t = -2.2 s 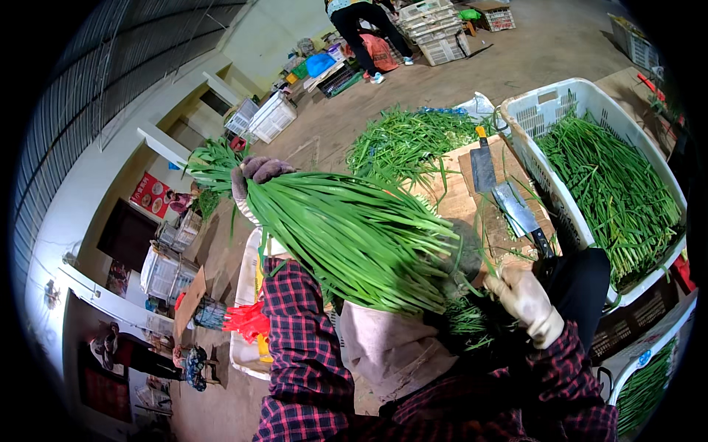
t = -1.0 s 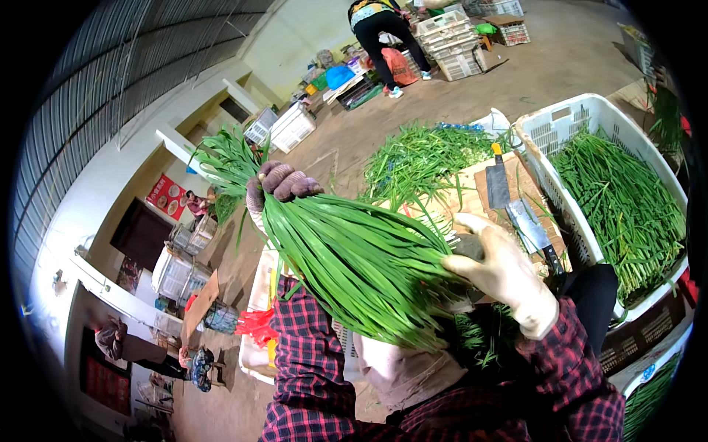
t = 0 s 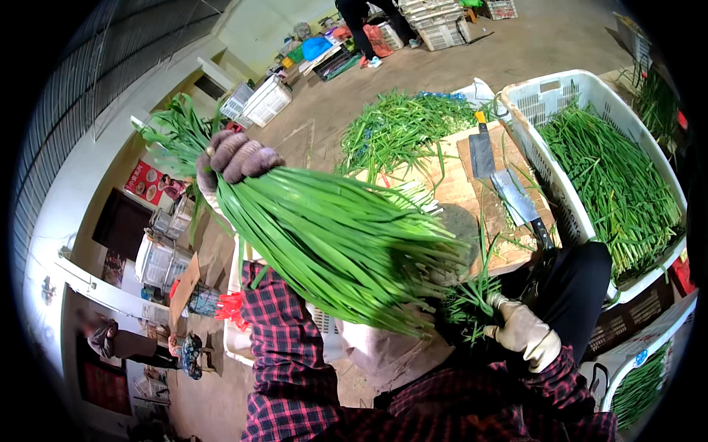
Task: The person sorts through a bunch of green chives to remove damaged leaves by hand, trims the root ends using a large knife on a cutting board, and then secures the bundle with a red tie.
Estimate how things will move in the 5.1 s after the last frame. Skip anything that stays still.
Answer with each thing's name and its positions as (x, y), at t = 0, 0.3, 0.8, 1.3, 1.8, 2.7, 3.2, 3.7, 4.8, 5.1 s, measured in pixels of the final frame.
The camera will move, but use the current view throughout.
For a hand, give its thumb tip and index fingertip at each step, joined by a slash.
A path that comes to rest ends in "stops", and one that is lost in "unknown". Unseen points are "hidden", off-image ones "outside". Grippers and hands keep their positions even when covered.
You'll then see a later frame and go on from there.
large bunch of green chives: (315, 229) (326, 214) (319, 211) (315, 203) (319, 201) (311, 193) (318, 181) (331, 165) (363, 141) (369, 135)
left hand: (193, 159)/(204, 149) (205, 134)/(217, 123) (202, 140)/(214, 128) (216, 131)/(226, 131) (215, 137)/(225, 141) (215, 138)/(229, 143) (232, 115)/(245, 121) (243, 99)/(260, 99) (289, 82)/(284, 75) (288, 91)/(284, 83)
right hand: (491, 314)/(493, 290) (458, 268)/(444, 234) (448, 240)/(444, 219) (450, 270)/(452, 250) (439, 279)/(433, 263) (479, 304)/(483, 289) (402, 251)/(404, 249) (498, 321)/(507, 315) (436, 282)/(451, 241) (456, 269)/(450, 282)

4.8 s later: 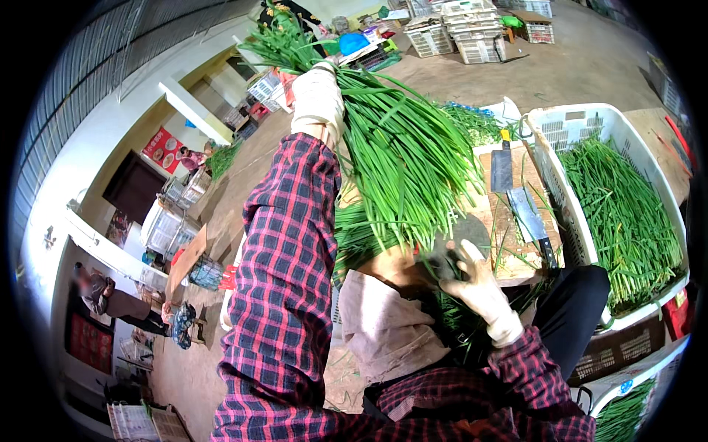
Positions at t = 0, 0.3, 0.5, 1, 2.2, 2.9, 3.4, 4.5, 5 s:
large bunch of green chives: (393, 138) (399, 134) (397, 129) (408, 121) (402, 120) (403, 119) (397, 132) (384, 131) (372, 131)
left hand: (331, 70)/(327, 63) (329, 78)/(326, 70) (325, 67)/(326, 60) (343, 55)/(335, 51) (325, 60)/(318, 51) (324, 62)/(319, 56) (323, 67)/(318, 61) (301, 70)/(303, 68) (292, 77)/(297, 70)
right hand: (443, 282)/(462, 246) (463, 273)/(455, 285) (458, 313)/(474, 284) (487, 284)/(493, 276) (457, 288)/(460, 295) (441, 215)/(456, 205) (444, 273)/(457, 274) (450, 236)/(452, 238) (454, 269)/(459, 269)

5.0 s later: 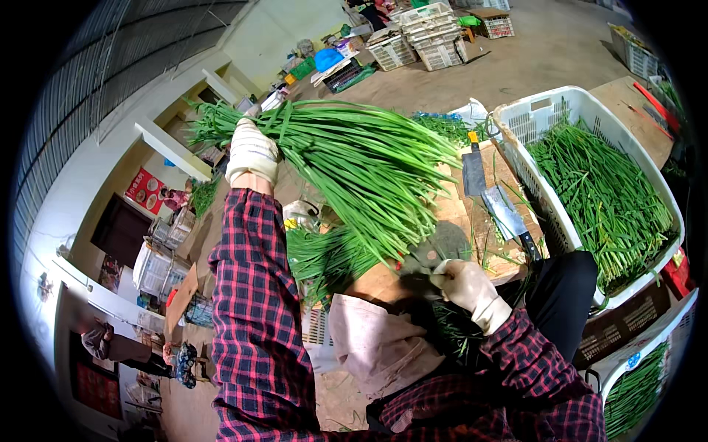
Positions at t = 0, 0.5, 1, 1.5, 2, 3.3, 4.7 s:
large bunch of green chives: (341, 157) (333, 171) (347, 179) (333, 179) (338, 175) (354, 171) (329, 197)
left hand: (259, 115)/(263, 107) (247, 116)/(250, 113) (272, 110)/(274, 109) (286, 107)/(288, 107) (250, 105)/(261, 103) (261, 109)/(269, 107) (236, 128)/(253, 127)
right hand: (435, 279)/(441, 278) (420, 238)/(418, 239) (441, 253)/(435, 267) (472, 301)/(488, 297) (468, 234)/(464, 242) (451, 280)/(458, 281) (469, 291)/(479, 260)

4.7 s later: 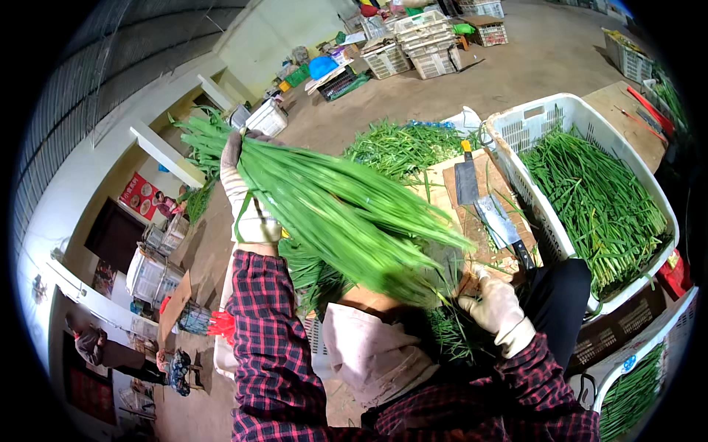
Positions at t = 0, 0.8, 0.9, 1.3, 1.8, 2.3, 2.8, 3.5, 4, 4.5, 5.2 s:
large bunch of green chives: (326, 204) (292, 225) (297, 228) (298, 233) (291, 233) (320, 238) (324, 181) (368, 354) (411, 352) (445, 341) (504, 214)
left hand: (233, 132)/(250, 132) (195, 167)/(207, 168) (196, 178)/(206, 172) (189, 175)/(197, 169) (179, 167)/(188, 160) (227, 128)/(239, 130) (258, 126)/(268, 121) (295, 422)/(314, 402) (432, 328)/(411, 289) (454, 353)/(426, 303) (410, 319)/(391, 281)
right hand: (465, 298)/(476, 268) (431, 317)/(435, 302) (442, 361)/(444, 352) (442, 258)/(437, 243) (475, 319)/(482, 316) (415, 271)/(399, 282) (436, 270)/(378, 286) (435, 293)/(406, 296) (438, 301)/(418, 293) (438, 308)/(452, 268) (562, 91)/(575, 18)

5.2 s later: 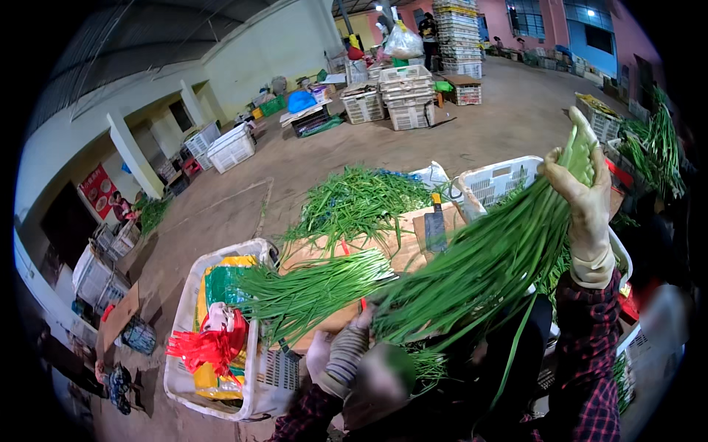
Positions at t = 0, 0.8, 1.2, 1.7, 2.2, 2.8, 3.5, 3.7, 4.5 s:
large bunch of green chives: (498, 252) (307, 290) (314, 288) (314, 288) (311, 289) (311, 291) (313, 293) stops
left hand: (391, 351)/(371, 317) (351, 294)/(357, 262) (354, 299)/(359, 262) (357, 289)/(365, 259) (362, 301)/(377, 283) (361, 295)/(380, 277) (366, 297)/(382, 283) stops
right hand: (551, 167)/(569, 113) (377, 260)/(382, 248) (389, 264)/(386, 261) (388, 282)/(385, 260) (379, 270)/(380, 259) (387, 278)/(387, 272) (385, 281)/(382, 268) (386, 283)/(384, 266) (385, 272)/(384, 265)

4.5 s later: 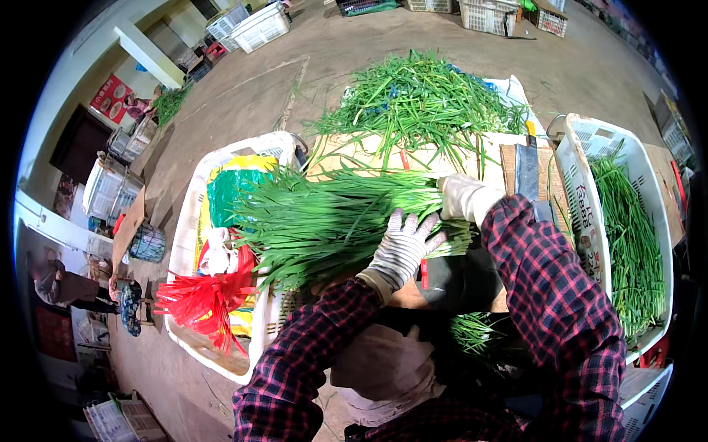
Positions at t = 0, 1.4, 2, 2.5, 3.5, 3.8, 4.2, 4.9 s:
small bunch of green chives: hidden (372, 188) (370, 191) (248, 23) (527, 166) (536, 183) stops
left hand: (425, 243)/(442, 230) (423, 239)/(441, 219) (434, 240)/(444, 220) (424, 244)/(442, 221) (404, 240)/(412, 211) (412, 246)/(416, 194) (413, 254)/(412, 191) (409, 247)/(410, 200)
right hand: (450, 208)/(448, 196) (437, 215)/(444, 217) (433, 203)/(442, 203) (412, 49)/(439, 60) (546, 231)/(567, 199) (427, 210)/(451, 213) (440, 209)/(451, 210) (482, 313)/(480, 279)

